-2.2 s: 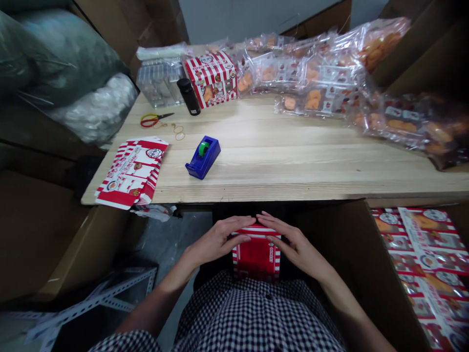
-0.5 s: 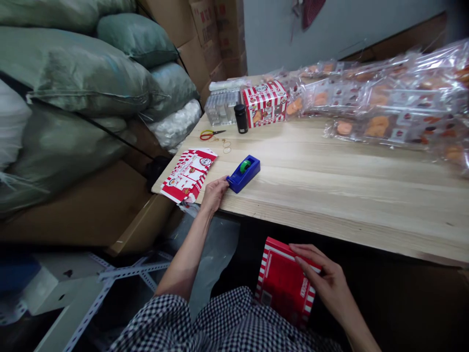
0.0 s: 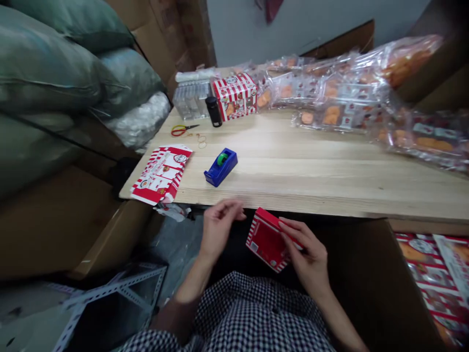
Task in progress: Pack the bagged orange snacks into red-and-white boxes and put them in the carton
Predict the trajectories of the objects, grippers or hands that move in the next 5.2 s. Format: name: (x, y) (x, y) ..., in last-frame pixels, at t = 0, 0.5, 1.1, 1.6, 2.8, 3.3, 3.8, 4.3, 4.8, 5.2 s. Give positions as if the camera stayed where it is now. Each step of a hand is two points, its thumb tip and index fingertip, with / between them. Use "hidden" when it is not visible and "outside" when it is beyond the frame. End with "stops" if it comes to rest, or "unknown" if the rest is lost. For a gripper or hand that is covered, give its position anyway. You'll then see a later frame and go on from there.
red-and-white snack box: (269, 241) (271, 234) (282, 239) (306, 244) outside hidden hidden hidden hidden hidden
red-and-white snack box: (161, 174) (161, 174) (161, 174) (161, 174) hidden (160, 173) (147, 152) (266, 228) (269, 246) (268, 237)
left hand: (239, 205)/(241, 205) (269, 224)/(254, 205) (276, 232)/(267, 202) (285, 241)/(290, 228) unknown
right hand: (288, 236)/(281, 225) (279, 241)/(274, 223) (297, 235)/(289, 221) (344, 261)/(338, 220) outside unknown

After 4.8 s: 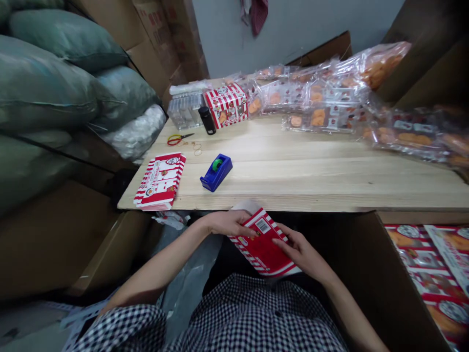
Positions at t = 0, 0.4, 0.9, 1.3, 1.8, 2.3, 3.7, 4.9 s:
red-and-white snack box: (264, 244) (263, 236) (262, 235) (258, 229) (271, 225) (270, 238) (269, 246) (272, 253)
left hand: (261, 236)/(266, 239) (265, 224)/(271, 228) (264, 210)/(258, 188) (251, 239)/(244, 225) (263, 237)/(267, 231) (256, 235)/(258, 225) (249, 217)/(251, 216) (258, 219)/(256, 224)
right hand: (275, 240)/(265, 224) (252, 259)/(276, 213) (270, 232)/(297, 206) (265, 236)/(273, 214) (274, 240)/(282, 218) (280, 240)/(278, 234) (292, 221)/(288, 212) (292, 222)/(298, 233)

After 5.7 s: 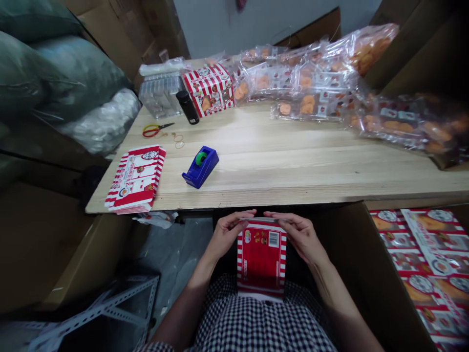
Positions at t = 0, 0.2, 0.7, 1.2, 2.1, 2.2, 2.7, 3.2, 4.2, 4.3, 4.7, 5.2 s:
red-and-white snack box: (262, 257) (261, 257) (264, 260) (263, 257) (264, 265) (265, 263) (266, 260) (269, 263) (264, 238) (263, 237) (267, 239) (267, 182)
left hand: (249, 224)/(254, 218) (248, 224)/(253, 221) (252, 224)/(260, 222) (255, 220)/(260, 219) (249, 244)/(261, 234) (250, 244)/(263, 235) (190, 171)/(189, 174) (184, 174)/(188, 177) (256, 224)/(236, 201) (257, 224)/(240, 204) (258, 223)/(249, 209) (247, 177)/(249, 167)
right hand: (281, 222)/(275, 217) (281, 226)/(276, 222) (277, 229)/(267, 219) (275, 221)/(266, 220) (282, 247)/(270, 233) (278, 250)/(266, 236) (274, 238)/(263, 231) (279, 241)/(268, 233) (271, 240)/(265, 224) (271, 239)/(259, 225) (282, 225)/(275, 216) (295, 162)/(289, 162)

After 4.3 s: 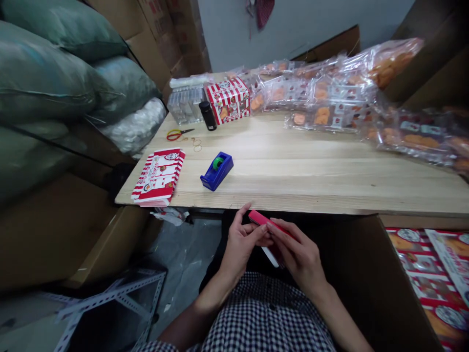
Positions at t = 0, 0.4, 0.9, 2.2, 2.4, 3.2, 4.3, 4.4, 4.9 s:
red-and-white snack box: (271, 238) (275, 241) (277, 187) hidden hidden (260, 182) (257, 184) (258, 187) (264, 201)
bagged orange snack tray: hidden hidden hidden hidden hidden (346, 101) (194, 201) (199, 203) (213, 219)
bagged orange snack tray: (334, 117) (334, 117) (334, 117) (307, 124) (301, 136) stops
left hand: (266, 225)/(250, 206) (267, 224)/(258, 211) (258, 181)/(261, 171) unknown
right hand: (279, 240)/(268, 225) (290, 228)/(284, 218) (306, 170)/(300, 169) (296, 137)/(283, 131) (298, 150)/(285, 136) (369, 88)/(360, 94) (264, 203)/(246, 169) (262, 205)/(247, 169) (269, 222)/(250, 183)

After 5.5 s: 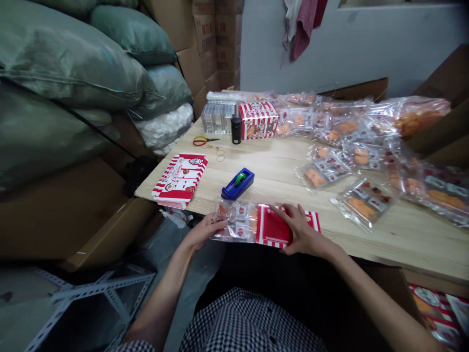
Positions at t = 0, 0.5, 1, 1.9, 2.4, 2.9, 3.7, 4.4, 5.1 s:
red-and-white snack box: (286, 228) (266, 250) (280, 242) (296, 210) (286, 273) (282, 284) (285, 289) (282, 287) (286, 285)
bagged orange snack tray: (236, 222) (232, 228) (279, 225) (296, 206) (289, 245) (284, 259) (286, 265) hidden hidden
left hand: (230, 223)/(232, 219) (224, 221)/(229, 211) (269, 249)/(261, 210) (280, 198)/(285, 199) (275, 237)/(277, 233) (270, 251)/(272, 251) (268, 259)/(279, 257) (272, 257)/(279, 256) (282, 253)/(288, 252)
right hand: (282, 250)/(271, 207) (259, 268)/(270, 227) (263, 263)/(307, 234) (318, 210)/(311, 200) (305, 247)/(300, 243) (298, 258)/(293, 254) (307, 270)/(301, 266) (301, 267)/(293, 264) (296, 258)/(288, 254)

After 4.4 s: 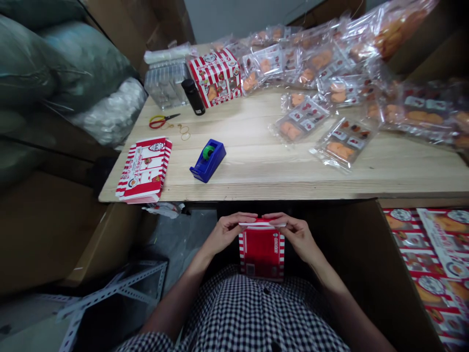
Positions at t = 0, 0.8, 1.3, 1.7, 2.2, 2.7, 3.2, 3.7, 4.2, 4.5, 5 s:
red-and-white snack box: (262, 250) (264, 248) (261, 250) (261, 251) (261, 251) (260, 254) (262, 254) (263, 252) (264, 254) (283, 220) (289, 214)
left hand: (248, 226)/(256, 223) (258, 220)/(265, 216) (252, 225)/(261, 219) (261, 225)/(259, 228) (255, 228)/(264, 222) (249, 239)/(258, 229) (193, 165)/(192, 165) (191, 167)/(194, 173) (196, 187)/(197, 190) (258, 215)/(261, 211) (287, 211)/(265, 190)
right hand: (279, 226)/(272, 226) (272, 221)/(266, 218) (271, 225)/(263, 220) (269, 225)/(262, 221) (281, 230)/(271, 221) (268, 240)/(255, 232) (272, 234)/(260, 229) (272, 231)/(260, 227) (274, 233)/(266, 229) (296, 226)/(287, 220) (298, 225)/(289, 210)

